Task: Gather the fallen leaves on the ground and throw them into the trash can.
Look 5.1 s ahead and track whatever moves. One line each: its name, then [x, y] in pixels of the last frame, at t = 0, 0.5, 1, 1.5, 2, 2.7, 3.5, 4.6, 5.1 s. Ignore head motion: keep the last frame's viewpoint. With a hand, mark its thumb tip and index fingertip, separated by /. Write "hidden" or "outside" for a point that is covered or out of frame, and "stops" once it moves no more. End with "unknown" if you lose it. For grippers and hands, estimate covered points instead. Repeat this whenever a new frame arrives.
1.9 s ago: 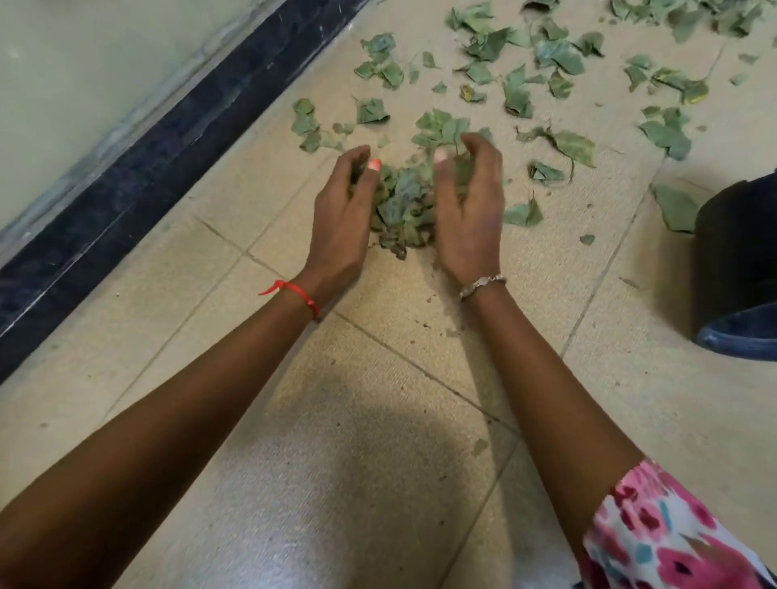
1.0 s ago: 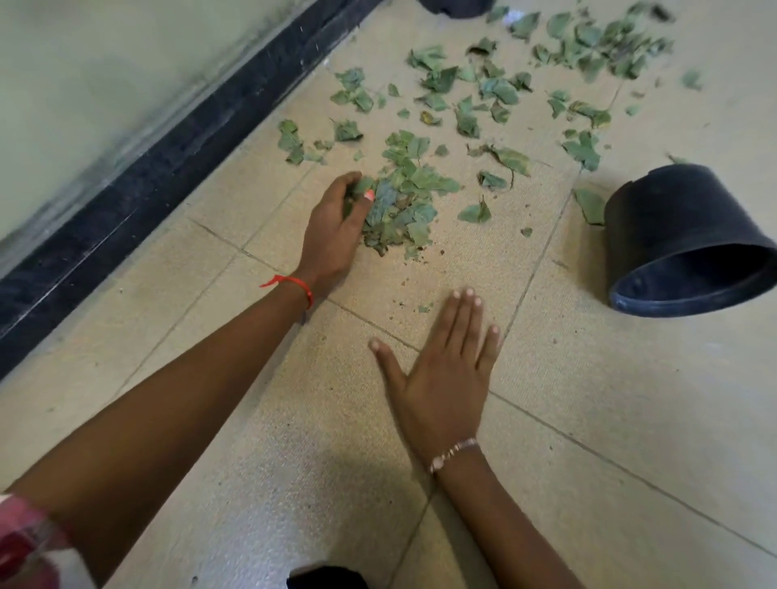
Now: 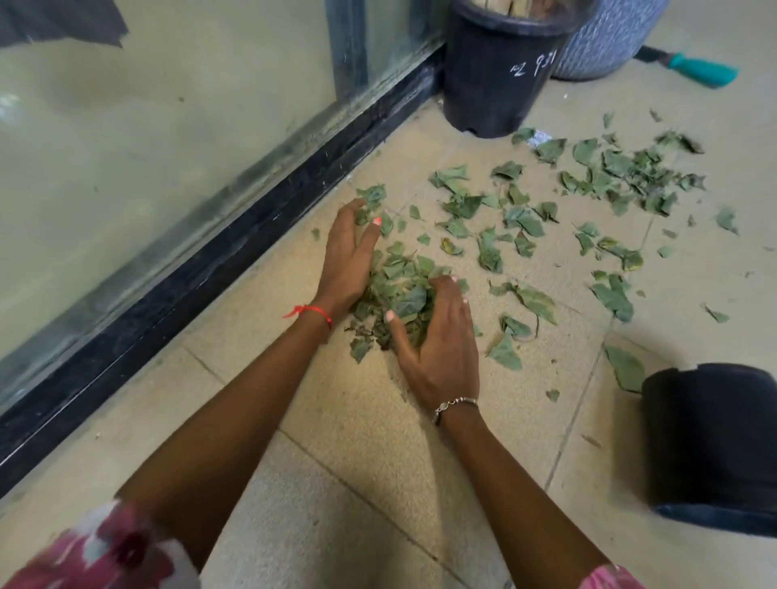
pile of green leaves: [396, 295] [391, 286] [394, 294] [405, 284] [423, 299] [423, 295] [422, 295] [434, 294] [435, 291]
empty black plastic pot: [716, 447] [716, 447] [716, 447] [716, 447] [742, 447] [761, 480] stops
left hand: [378, 217]/[369, 201] [355, 190]/[360, 185] [378, 219]/[400, 221] [392, 253]/[388, 230] [414, 276]/[398, 227] [410, 272]/[394, 229] stops
right hand: [391, 308]/[435, 274] [386, 312]/[429, 276] [380, 314]/[426, 274] [373, 316]/[417, 272] [554, 377]/[614, 382] [518, 305]/[559, 290] [533, 356]/[602, 365] [519, 400]/[601, 410] [448, 318]/[523, 290]

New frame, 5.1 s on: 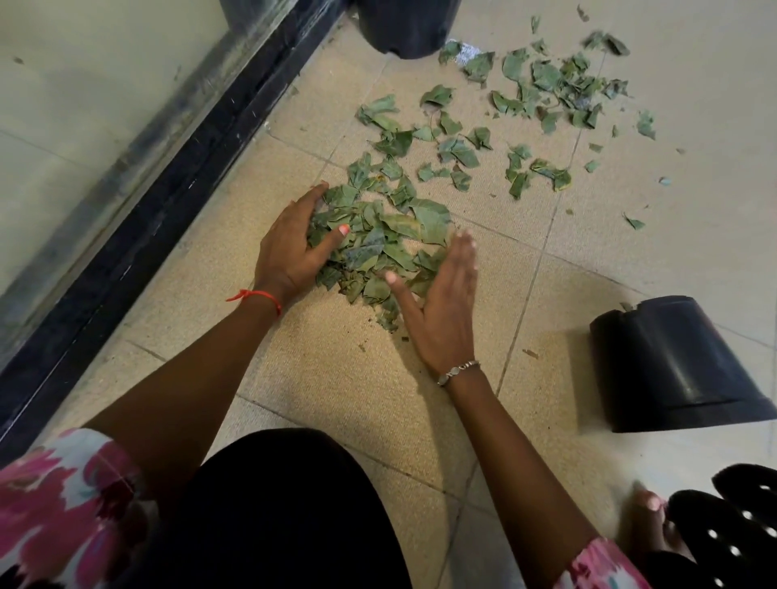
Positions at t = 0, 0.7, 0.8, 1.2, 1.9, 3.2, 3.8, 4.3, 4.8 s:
pile of green leaves: [376, 243] [365, 222] [368, 218] [372, 220] [380, 214] [562, 73] [560, 83] stops
left hand: [345, 223]/[324, 181] [344, 223]/[324, 180] [344, 222]/[326, 178] [345, 221]/[316, 177] [322, 175]/[330, 174] [566, 55]/[534, 28] [568, 53]/[532, 23] [567, 54]/[528, 29] [558, 68]/[537, 49]
right hand: [390, 270]/[460, 229] [350, 254]/[408, 184] [372, 237]/[425, 176] [402, 217]/[441, 181] [408, 217]/[438, 193] [589, 38]/[579, 32] [590, 8]/[569, 13] [580, 40]/[559, 63] [614, 66]/[604, 67]

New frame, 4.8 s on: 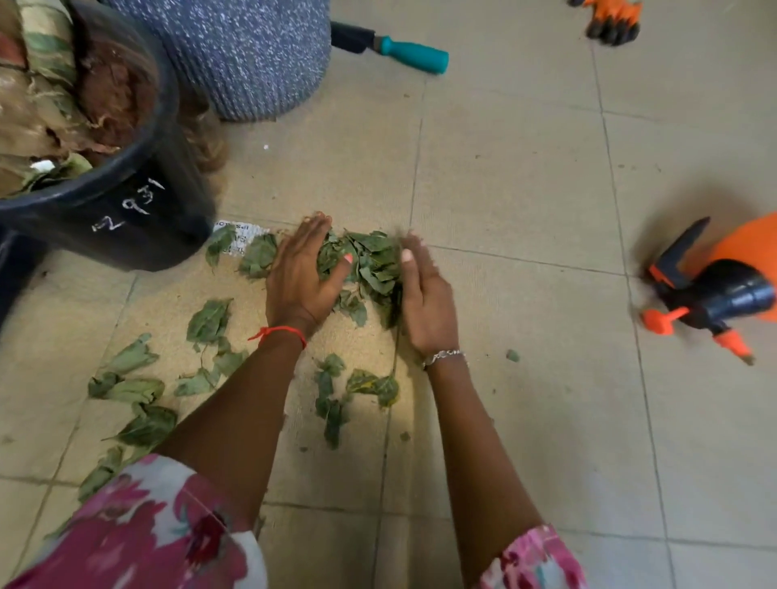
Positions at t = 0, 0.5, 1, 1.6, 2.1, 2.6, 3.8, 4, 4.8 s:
pile of green leaves: [364, 267] [376, 277] [363, 269] [310, 266] [276, 287] [241, 460] [194, 499] [185, 504] [173, 549]
left hand: [349, 251]/[327, 214] [352, 254]/[332, 214] [349, 257]/[337, 218] [262, 229]/[259, 210] [265, 241]/[283, 223] [246, 369]/[265, 347] [158, 404]/[145, 356] [148, 383]/[137, 344] [135, 449]/[167, 414]
right hand: [405, 252]/[405, 230] [452, 293]/[470, 284] [400, 253]/[432, 232] [331, 263]/[342, 226] [273, 244]/[264, 221] [256, 372]/[245, 372] [297, 368]/[331, 327] [215, 402]/[230, 356] [132, 485]/[173, 407]

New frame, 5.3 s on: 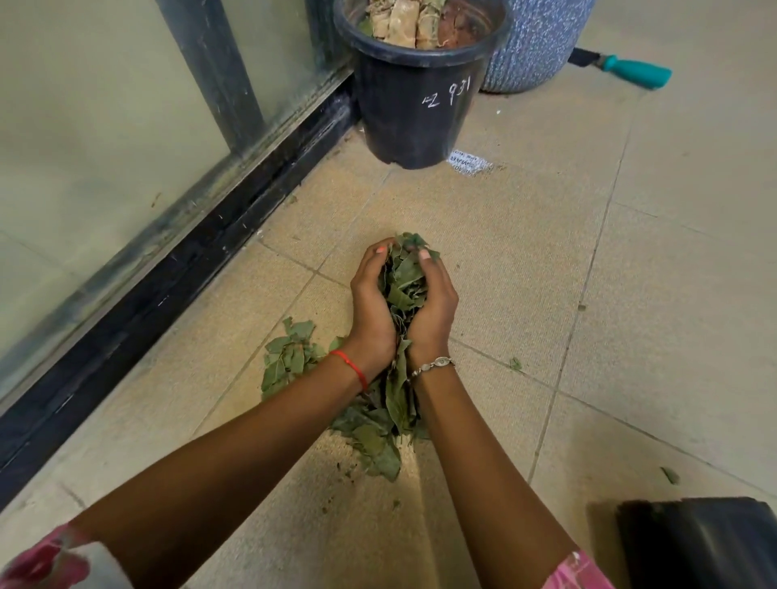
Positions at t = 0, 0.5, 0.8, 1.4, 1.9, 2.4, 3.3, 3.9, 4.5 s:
pile of green leaves: [404, 282] [395, 256] hidden hidden hidden hidden hidden hidden hidden
bunch of green leaves with a yellow leaf: [358, 419] [358, 419] [358, 419] [358, 419] [358, 419] [358, 419] [374, 391] [373, 395] [378, 396]
left hand: [388, 252]/[408, 245] [354, 197]/[376, 180] unknown
right hand: [414, 256]/[404, 245] [407, 197]/[375, 190] unknown

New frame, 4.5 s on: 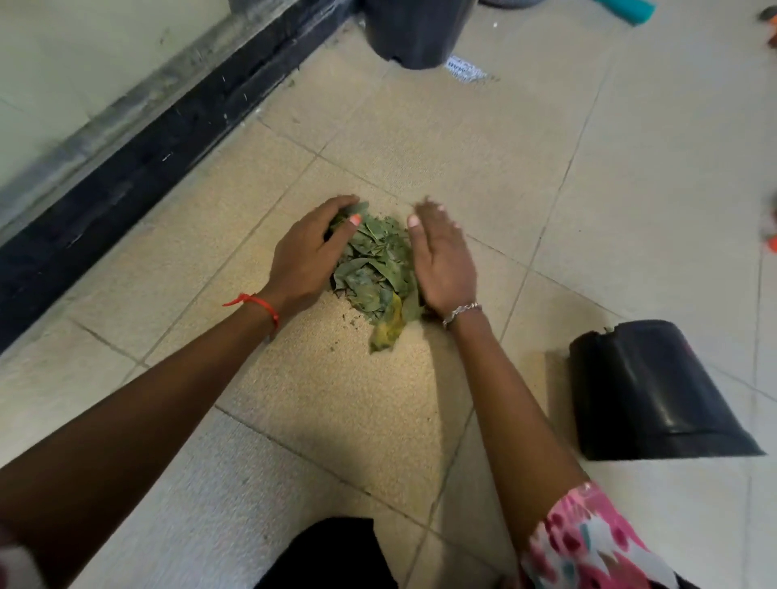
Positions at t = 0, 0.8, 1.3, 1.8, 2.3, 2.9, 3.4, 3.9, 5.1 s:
bunch of green leaves with a yellow leaf: [376, 270] [373, 273] [354, 252] [293, 258] [276, 312] [270, 300] [284, 314] [284, 294] [242, 312]
left hand: [356, 215]/[360, 197] [363, 225]/[367, 209] [346, 216]/[377, 218] [304, 222]/[321, 211] [266, 234]/[300, 230] [233, 230]/[243, 258] [253, 243]/[274, 280] [291, 267]/[302, 247] [200, 249]/[204, 266]
right hand: [414, 217]/[423, 199] [399, 243]/[423, 221] [365, 226]/[350, 224] [306, 232]/[298, 202] [255, 223]/[269, 177] [310, 228]/[310, 200] [318, 359]/[365, 275] [292, 268]/[292, 255] [286, 240]/[269, 220]

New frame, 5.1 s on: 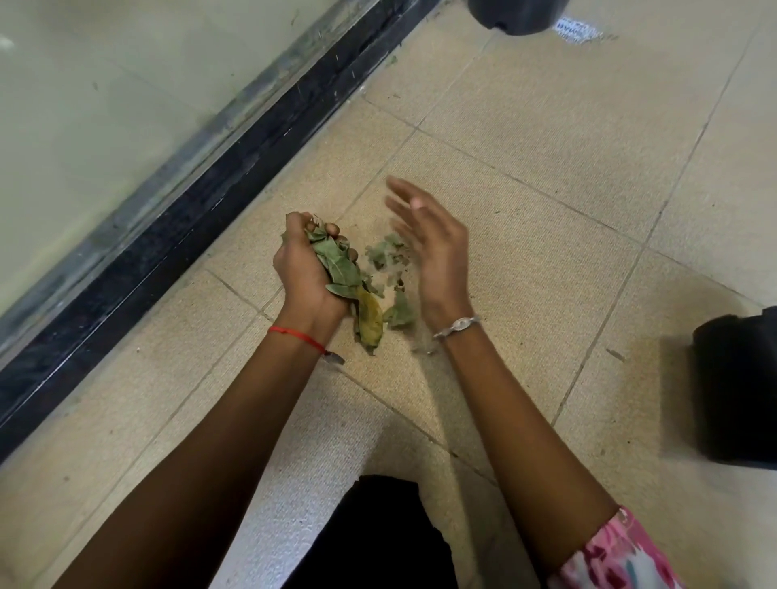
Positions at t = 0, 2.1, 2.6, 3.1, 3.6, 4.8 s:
bunch of green leaves with a yellow leaf: [344, 273] [314, 287] [317, 290] [270, 283] [273, 290] [291, 285]
right hand: [394, 202]/[377, 184] [264, 302]/[308, 232] [408, 269]/[425, 235] [311, 265]/[321, 223] [387, 317]/[369, 301] [464, 261]/[479, 256]

